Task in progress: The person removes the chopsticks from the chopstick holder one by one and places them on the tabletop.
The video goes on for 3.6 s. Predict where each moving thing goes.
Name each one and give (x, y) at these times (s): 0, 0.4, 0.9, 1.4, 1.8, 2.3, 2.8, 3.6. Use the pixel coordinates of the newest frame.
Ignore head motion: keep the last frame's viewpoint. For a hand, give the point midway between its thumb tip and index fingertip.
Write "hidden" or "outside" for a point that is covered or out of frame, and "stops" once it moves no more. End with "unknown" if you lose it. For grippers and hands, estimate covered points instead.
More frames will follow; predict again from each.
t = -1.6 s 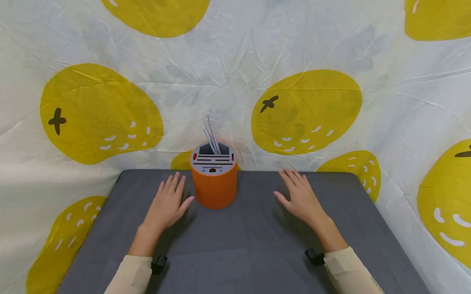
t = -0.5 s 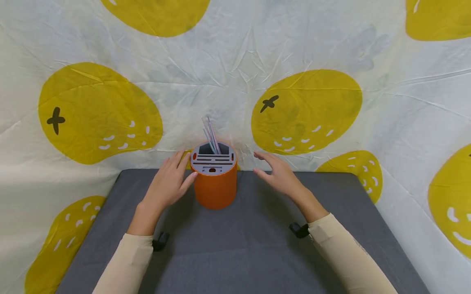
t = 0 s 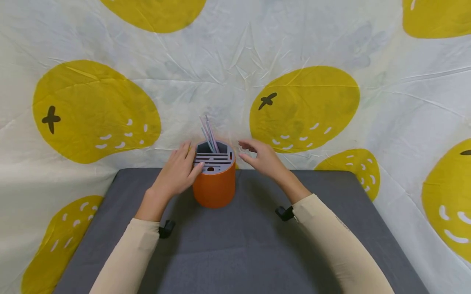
light blue chopstick: hidden hidden hidden hidden (209, 133) (213, 132) (223, 121) (253, 106)
right hand: (243, 149) (228, 141) (213, 141) (211, 142) (212, 143) (217, 132) (228, 112) (262, 94)

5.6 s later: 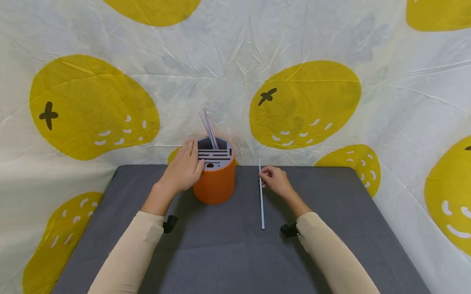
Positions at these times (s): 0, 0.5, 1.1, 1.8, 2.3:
light blue chopstick: (261, 194) (260, 198) (258, 202) stops
right hand: (265, 176) (262, 181) (260, 184) (262, 185) (260, 175)

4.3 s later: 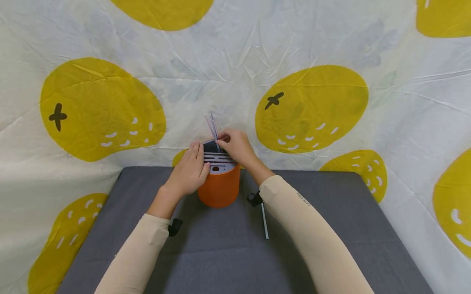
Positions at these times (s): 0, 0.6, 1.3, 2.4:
light blue chopstick: (216, 133) (216, 132) (218, 132) (249, 121)
right hand: (221, 140) (220, 139) (222, 135) (264, 108)

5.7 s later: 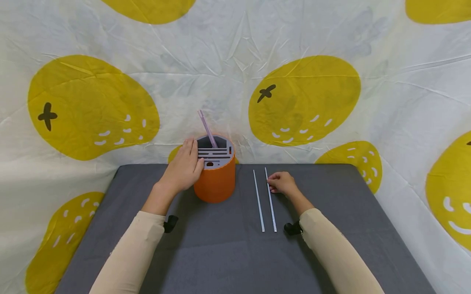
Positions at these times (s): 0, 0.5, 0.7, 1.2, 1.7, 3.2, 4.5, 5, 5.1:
right hand: (273, 182) (272, 183) (272, 183) (272, 180) (263, 165) (217, 131) (211, 134) stops

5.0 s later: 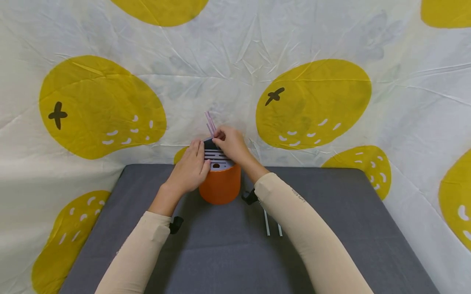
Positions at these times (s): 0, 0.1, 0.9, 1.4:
light purple chopstick: (215, 129) (215, 129) (224, 126) (241, 115)
right hand: (217, 139) (217, 139) (228, 122) (249, 105)

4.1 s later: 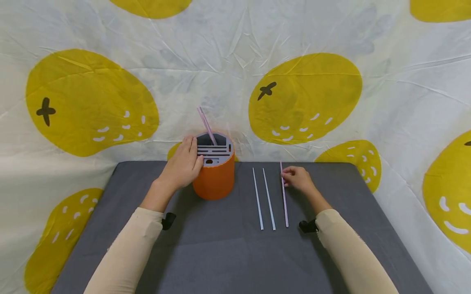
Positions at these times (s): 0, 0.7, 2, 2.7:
right hand: (287, 175) (282, 179) (274, 160) (241, 132)

